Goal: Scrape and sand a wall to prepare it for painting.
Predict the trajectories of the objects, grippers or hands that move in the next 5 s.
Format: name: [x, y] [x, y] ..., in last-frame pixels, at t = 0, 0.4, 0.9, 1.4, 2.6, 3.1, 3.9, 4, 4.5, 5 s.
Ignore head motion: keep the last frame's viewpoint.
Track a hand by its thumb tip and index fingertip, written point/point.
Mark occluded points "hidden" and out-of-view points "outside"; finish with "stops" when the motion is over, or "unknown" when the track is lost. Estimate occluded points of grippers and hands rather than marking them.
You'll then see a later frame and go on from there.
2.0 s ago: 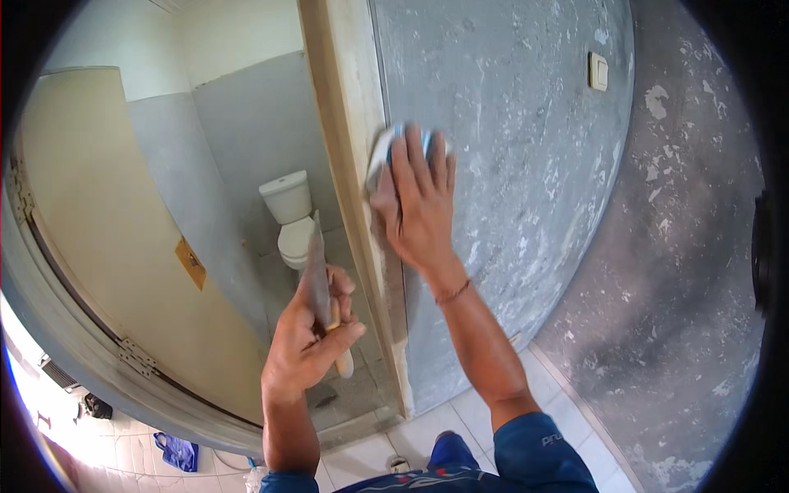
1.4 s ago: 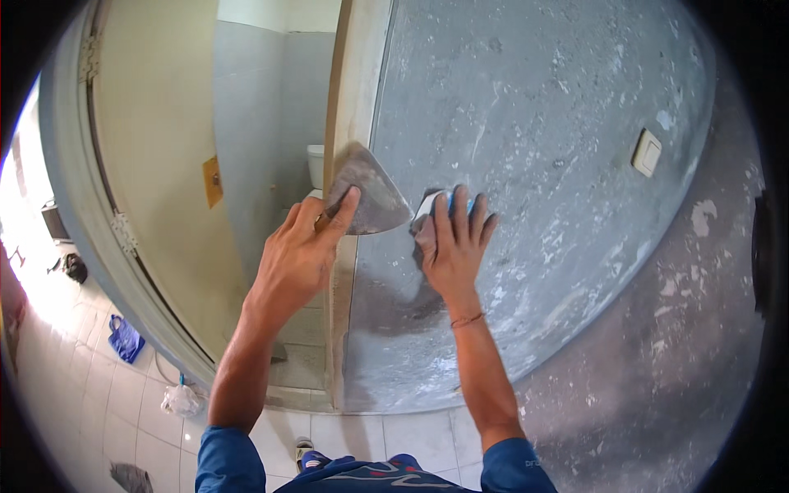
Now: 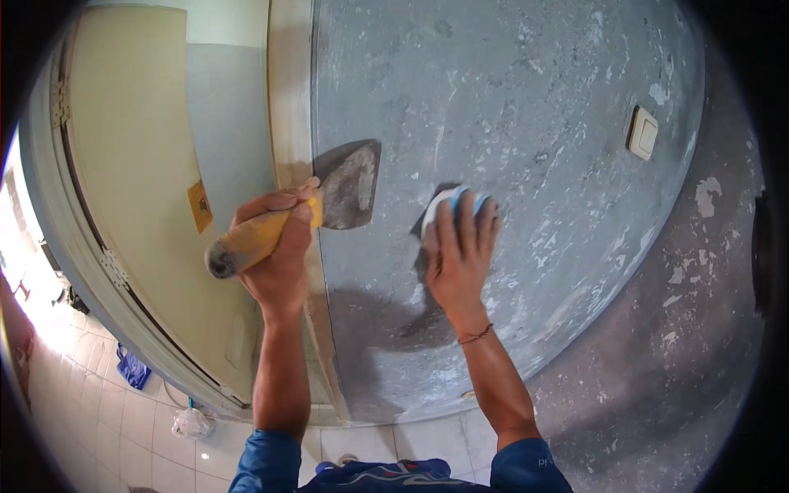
yellow-handled metal scraper: [308, 210] [342, 196] [325, 193] [321, 198] [334, 192] [330, 201] [319, 216] [317, 218] [320, 215] [329, 214]
sandpaper with blue and white backing: [454, 212] [474, 161] [470, 156] [496, 97] [441, 274] [427, 269] [426, 284] stops
left hand: [299, 211]/[279, 196] [311, 197]/[292, 181] [308, 193]/[286, 179] [301, 203]/[288, 186] [318, 194]/[304, 178] [318, 207]/[301, 190] [300, 223]/[283, 204] [298, 226]/[281, 207] [297, 221]/[287, 201] [316, 218]/[303, 200]
right hand: [435, 237]/[450, 206] [461, 190]/[473, 153] [439, 191]/[456, 152] [457, 151]/[480, 113] [425, 271]/[449, 264] [399, 270]/[463, 249] [402, 283]/[446, 264] [393, 288]/[438, 270] [359, 306]/[415, 275] [375, 300]/[409, 274]

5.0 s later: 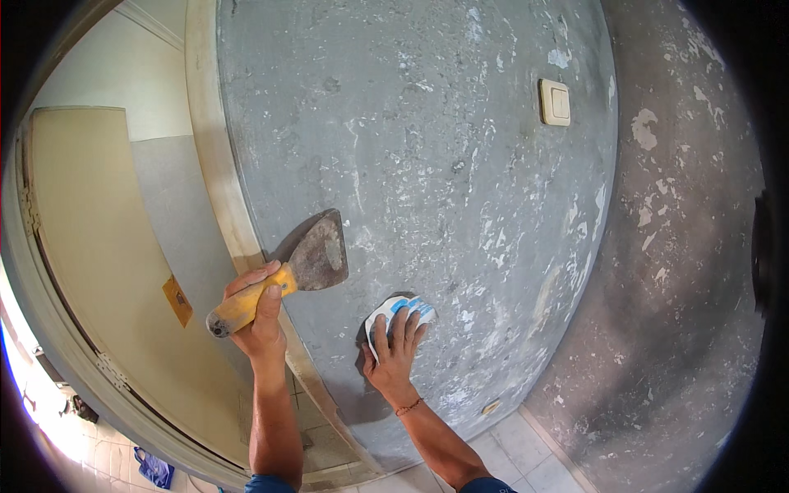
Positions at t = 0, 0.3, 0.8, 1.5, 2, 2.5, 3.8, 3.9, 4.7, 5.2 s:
yellow-handled metal scraper: [284, 280] [281, 271] [272, 273] [255, 305] [230, 295] [245, 291] [304, 266] [306, 263] [382, 232] [321, 251]
sandpaper with blue and white backing: [397, 320] [414, 195] [412, 215] [359, 254] [352, 291] [359, 255] [533, 139] [493, 197] [477, 180] [452, 204]
left hand: [273, 286]/[258, 273] [264, 275]/[251, 264] [260, 275]/[244, 265] [241, 313]/[224, 305] [217, 298]/[200, 293] [229, 299]/[215, 289] [283, 268]/[269, 258] [287, 264]/[273, 254] [365, 236]/[349, 223] [305, 255]/[289, 242]
right hand: [356, 348]/[379, 314] [372, 236]/[392, 187] [373, 259]/[392, 209] [332, 295]/[324, 248] [323, 320]/[312, 277] [351, 292]/[332, 241] [479, 176]/[494, 142] [450, 226]/[461, 186] [468, 219]/[470, 182] [449, 247]/[449, 201]

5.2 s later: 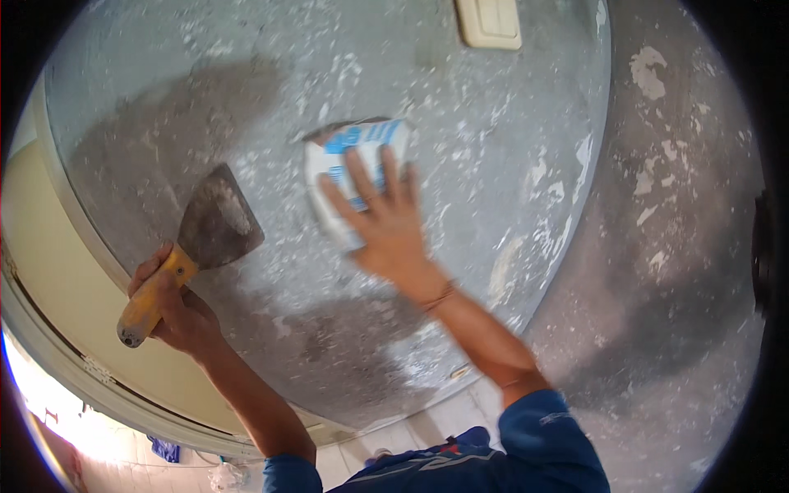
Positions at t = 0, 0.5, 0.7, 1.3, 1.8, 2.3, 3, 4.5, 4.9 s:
yellow-handled metal scraper: [184, 263] [173, 276] [176, 283] [173, 285] [165, 268] [170, 281] [158, 313] [141, 305] [137, 293]
sandpaper with blue and white backing: [355, 170] [429, 160] [311, 212] [319, 107] [292, 231] [316, 293] [247, 238] [261, 318] [257, 312]
left hand: [163, 274]/[153, 261] [149, 284]/[143, 271] [157, 290]/[149, 277] [157, 291]/[149, 280] [151, 283]/[140, 269] [157, 290]/[147, 277] [146, 328]/[134, 313] [125, 318]/[116, 305] [119, 300]/[112, 281]
right hand: [358, 223]/[344, 168] [394, 209]/[406, 163] [327, 223]/[336, 176] [288, 201]/[283, 136] [278, 283]/[276, 228] [292, 302]/[300, 255] [248, 288]/[223, 239] [230, 334]/[254, 306] [220, 315]/[250, 277]

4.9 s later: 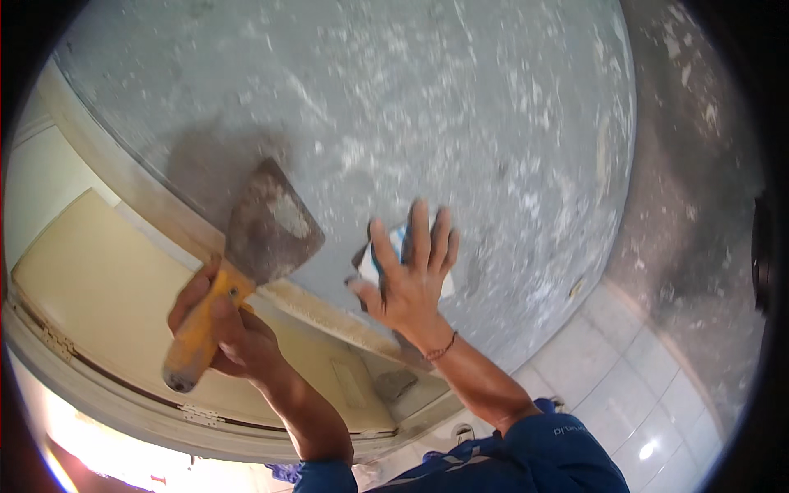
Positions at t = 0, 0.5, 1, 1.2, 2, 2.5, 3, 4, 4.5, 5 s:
yellow-handled metal scraper: [235, 281] [267, 297] [190, 206] [166, 175] [96, 84] [116, 140] [143, 163] [159, 157] [167, 158] [165, 145]
sandpaper with blue and white backing: [397, 259] [412, 287] [400, 255] [399, 265] [300, 240] [269, 189] [299, 219] [379, 257] [385, 292] [385, 278]
left hand: [211, 297]/[193, 280] [249, 304]/[225, 280] [178, 193]/[151, 169] [147, 161]/[141, 132] [68, 72]/[84, 52] [87, 124]/[67, 95] [121, 142]/[79, 96] [134, 131]/[95, 82] [138, 134]/[103, 102] [134, 119]/[111, 88]
right hand: [349, 282]/[375, 221] [375, 319]/[412, 278] [364, 275]/[418, 224] [365, 304]/[402, 248] [288, 287]/[273, 247] [249, 264]/[245, 196] [295, 271]/[282, 226] [345, 279]/[340, 242] [365, 300]/[358, 266] [379, 278]/[371, 245]

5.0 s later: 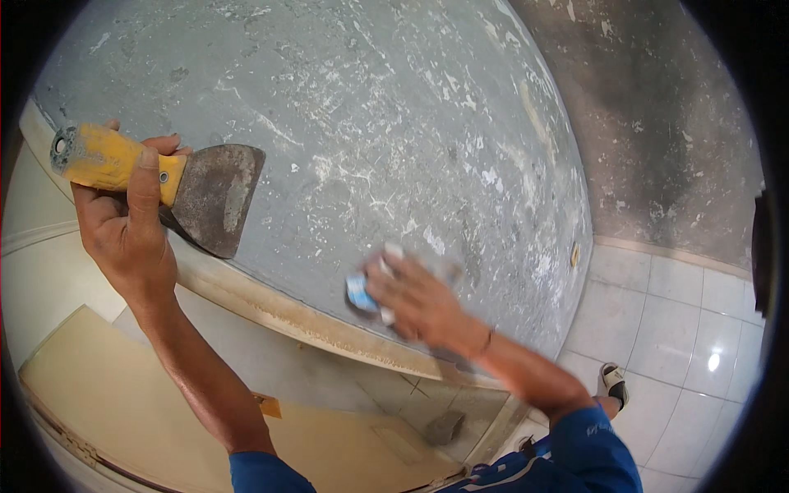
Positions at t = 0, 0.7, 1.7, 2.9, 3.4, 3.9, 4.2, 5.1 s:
yellow-handled metal scraper: [169, 179] [219, 188] [293, 203] [283, 211] [263, 215] [243, 208] [206, 210] [179, 221]
sandpaper with blue and white backing: [390, 283] [428, 270] [461, 219] [446, 287] [412, 280] [401, 261] [427, 324] [300, 27]
left hand: [146, 149]/[119, 133] [205, 156]/[177, 133] [282, 176]/[251, 149] [272, 185]/[243, 160] [248, 191]/[218, 171] [223, 185]/[193, 164] [183, 190]/[150, 173] [152, 210]/[146, 201]
right hand: [384, 288]/[366, 256] [419, 294]/[406, 266] [457, 245]/[448, 219] [453, 307]/[444, 289] [406, 312]/[402, 280] [400, 291]/[394, 257] [424, 345]/[413, 314] [304, 74]/[300, 44]

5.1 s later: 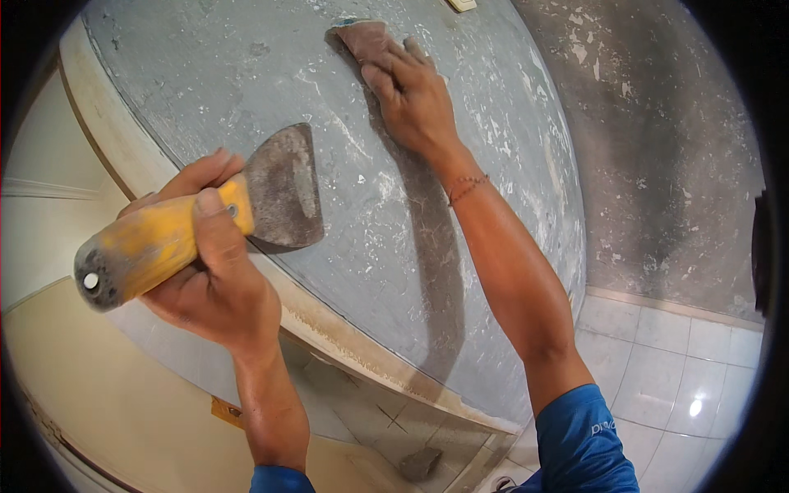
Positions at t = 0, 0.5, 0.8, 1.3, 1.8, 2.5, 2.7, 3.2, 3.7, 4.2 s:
yellow-handled metal scraper: [228, 210] [242, 191] [264, 131] [282, 116] [317, 81] [310, 91] [312, 90] [334, 81] [331, 82] [339, 74]
sandpaper with blue and white backing: [366, 46] [336, 79] [414, 199] [419, 140] [396, 62] [448, 166] [422, 49] [464, 54] [468, 51] [466, 41]
left hand: [201, 188]/[190, 176] [215, 182]/[187, 189] [247, 116]/[198, 130] [260, 103]/[213, 118] [293, 69]/[255, 73] [285, 74]/[249, 76] [292, 76]/[257, 78] [313, 66]/[280, 64] [309, 67]/[276, 65] [317, 55]/[283, 58]
right hand: [360, 94]/[360, 63] [356, 130]/[336, 97] [402, 198]/[385, 161] [408, 152]/[396, 116] [399, 93]/[393, 62] [433, 176]/[425, 137] [425, 90]/[427, 62] [453, 86]/[450, 60] [429, 76]/[440, 44] [451, 57]/[459, 44]

